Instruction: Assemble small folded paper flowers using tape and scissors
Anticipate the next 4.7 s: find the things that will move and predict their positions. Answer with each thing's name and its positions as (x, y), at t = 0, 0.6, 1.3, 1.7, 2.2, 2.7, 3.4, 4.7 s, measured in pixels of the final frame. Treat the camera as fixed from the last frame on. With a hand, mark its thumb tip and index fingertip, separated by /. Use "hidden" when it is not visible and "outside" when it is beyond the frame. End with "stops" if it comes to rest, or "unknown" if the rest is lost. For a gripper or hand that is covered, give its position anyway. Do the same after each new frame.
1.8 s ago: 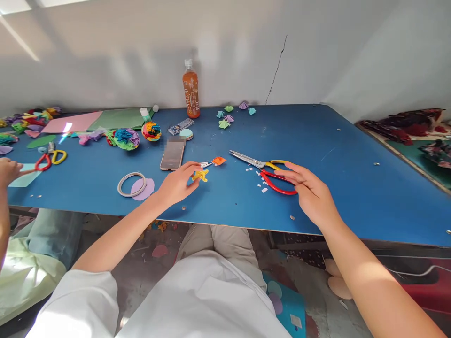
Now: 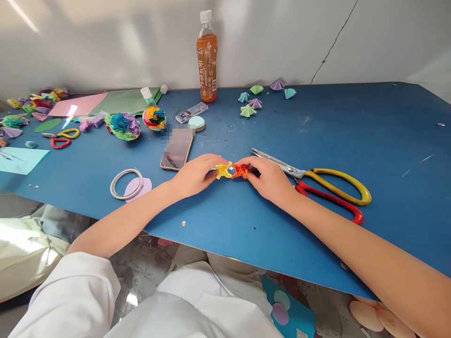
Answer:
orange folded paper flower: (241, 171) (237, 171) (231, 171) (234, 168) (231, 169) (232, 170) (233, 167) (237, 166)
right hand: (247, 170)/(234, 166) (243, 169)/(233, 168) (236, 173)/(231, 171) (241, 170)/(239, 171) (239, 170)/(233, 170) (242, 170)/(233, 169) (241, 169)/(235, 167) (246, 166)/(241, 162)

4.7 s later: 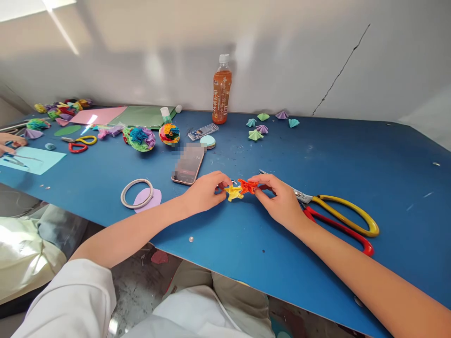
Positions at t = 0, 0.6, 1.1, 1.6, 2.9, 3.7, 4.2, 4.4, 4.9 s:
yellow folded paper flower: (234, 192) (226, 193) (224, 199) (228, 194) (234, 192) (234, 191) (237, 188) (238, 188) (241, 189)
orange folded paper flower: (247, 187) (243, 201) (231, 211) (232, 203) (235, 203) (235, 201) (237, 198) (237, 198) (239, 200)
left hand: (221, 191)/(229, 187) (220, 181)/(231, 179) (226, 189)/(233, 185) (223, 180)/(227, 180) (227, 205)/(226, 199) (229, 199)/(228, 197) (229, 196)/(229, 195) (230, 197)/(231, 194) (231, 198)/(236, 195)
right hand: (254, 187)/(250, 183) (248, 193)/(246, 198) (241, 205)/(229, 206) (239, 201)/(235, 202) (242, 199)/(237, 200) (244, 197)/(238, 198) (243, 197)/(241, 191) (244, 198)/(243, 195) (248, 200)/(248, 202)

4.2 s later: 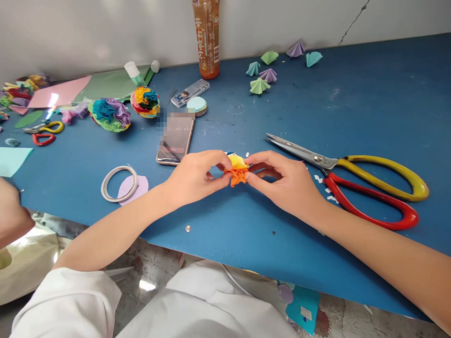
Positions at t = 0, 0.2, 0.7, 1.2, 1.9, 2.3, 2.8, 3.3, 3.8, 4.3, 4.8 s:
yellow folded paper flower: (237, 162) (239, 162) (242, 164) (241, 162) (242, 164) (241, 163) (246, 156) (253, 147) stops
orange folded paper flower: (238, 176) (238, 176) (241, 180) (239, 179) (243, 185) (239, 176) (232, 166) (225, 185) (222, 192) stops
small white tape piece: hidden hidden hidden hidden hidden hidden (338, 237) (360, 277) (389, 333) outside outside
left hand: (228, 174)/(228, 172) (229, 175)/(230, 172) (230, 177)/(236, 173) (229, 175)/(238, 171) (233, 178)/(241, 176) (233, 170)/(235, 161) (228, 172)/(236, 161) (219, 178)/(244, 175) (378, 295)/(363, 284) outside outside
right hand: (246, 173)/(243, 166) (248, 174)/(247, 170) (253, 176)/(253, 180) (255, 177)/(251, 176) (260, 181)/(250, 185) (251, 176)/(250, 177) (249, 166)/(251, 169) (274, 131)/(274, 140) unknown

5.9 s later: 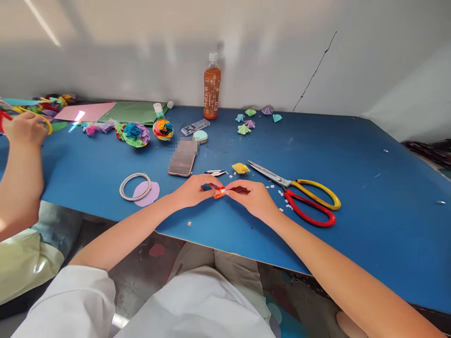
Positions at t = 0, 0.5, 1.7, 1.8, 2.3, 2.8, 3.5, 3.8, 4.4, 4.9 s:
large scissors with red and yellow handles: (287, 186) (287, 186) (287, 186) (287, 186) (287, 186) (287, 186) (287, 186) (285, 184) (282, 229) (277, 304)
white tape roll: (135, 187) (135, 187) (135, 187) (135, 187) (135, 187) (135, 187) (131, 178) (159, 223) (171, 257) (189, 273)
left hand: (219, 190)/(223, 189) (219, 189)/(224, 190) (220, 190)/(220, 182) (219, 190)/(220, 183) (220, 189)/(222, 185) (208, 186)/(211, 184) (137, 187)/(136, 189) (132, 264)/(144, 252) (154, 289)/(159, 283) (175, 332)/(175, 324)
right hand: (225, 190)/(224, 191) (223, 190)/(219, 192) (223, 190)/(223, 188) (223, 190)/(224, 190) (222, 185)/(223, 183) (251, 176)/(249, 173) (287, 196)/(297, 185) (290, 189)/(293, 181) unknown

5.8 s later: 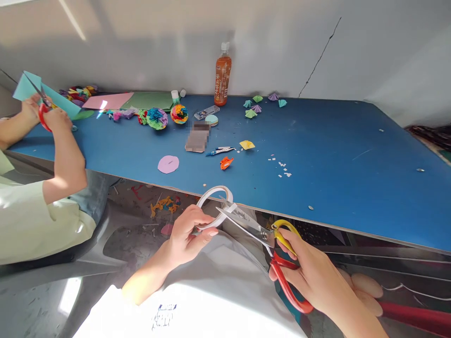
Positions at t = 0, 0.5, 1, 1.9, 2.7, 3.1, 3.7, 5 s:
orange folded paper flower: (226, 163) (226, 163) (226, 163) (226, 163) (234, 159) (249, 162) (251, 169) (244, 170)
large scissors with red and yellow handles: (268, 238) (267, 237) (285, 218) (289, 196) (300, 167) (303, 171) stops
white tape roll: (214, 207) (214, 208) (170, 166) stops
small white tape piece: hidden hidden hidden hidden (235, 160) hidden hidden (245, 170)
small white tape piece: hidden hidden (245, 184) (226, 167) (235, 146) (250, 148) (257, 150) (246, 169)
left hand: (213, 232)/(213, 225) (214, 231)/(214, 225) (183, 169)/(183, 166) (224, 166)/(224, 165) (236, 159)/(234, 148) (250, 164)/(249, 149) (252, 170)/(254, 151) (248, 169)/(246, 153)
right hand: (281, 259)/(270, 235) (278, 251)/(270, 236) (295, 229)/(300, 217) (298, 200)/(304, 196) (294, 160)/(300, 163) (253, 150)/(251, 151) (257, 149)/(258, 152) (248, 168)/(248, 172)

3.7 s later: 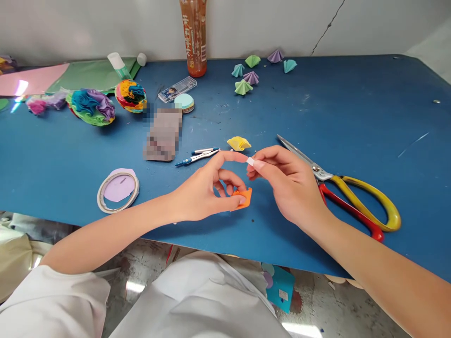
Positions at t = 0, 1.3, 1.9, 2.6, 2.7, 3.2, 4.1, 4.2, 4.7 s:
orange folded paper flower: (242, 198) (231, 191) (232, 194) (233, 195) (233, 196) (232, 194) (234, 189) (236, 188) (233, 194)
small white tape piece: (252, 161) (234, 187) (233, 188) (235, 188) (235, 189) (233, 188) (235, 186) (236, 184) (236, 190)
left hand: (244, 200)/(246, 163) (236, 191)/(234, 160) (236, 190)/(236, 161) (237, 191)/(235, 161) (236, 192)/(236, 161) (235, 193)/(235, 161) (237, 189)/(236, 158) (238, 187)/(235, 156) (239, 190)/(237, 160)
right hand: (251, 161)/(253, 166) (237, 187)/(237, 192) (236, 187)/(238, 190) (235, 186)/(239, 193) (235, 186)/(238, 192) (233, 188)/(237, 193) (234, 181)/(242, 176) (238, 173)/(236, 174) (237, 188)/(240, 191)

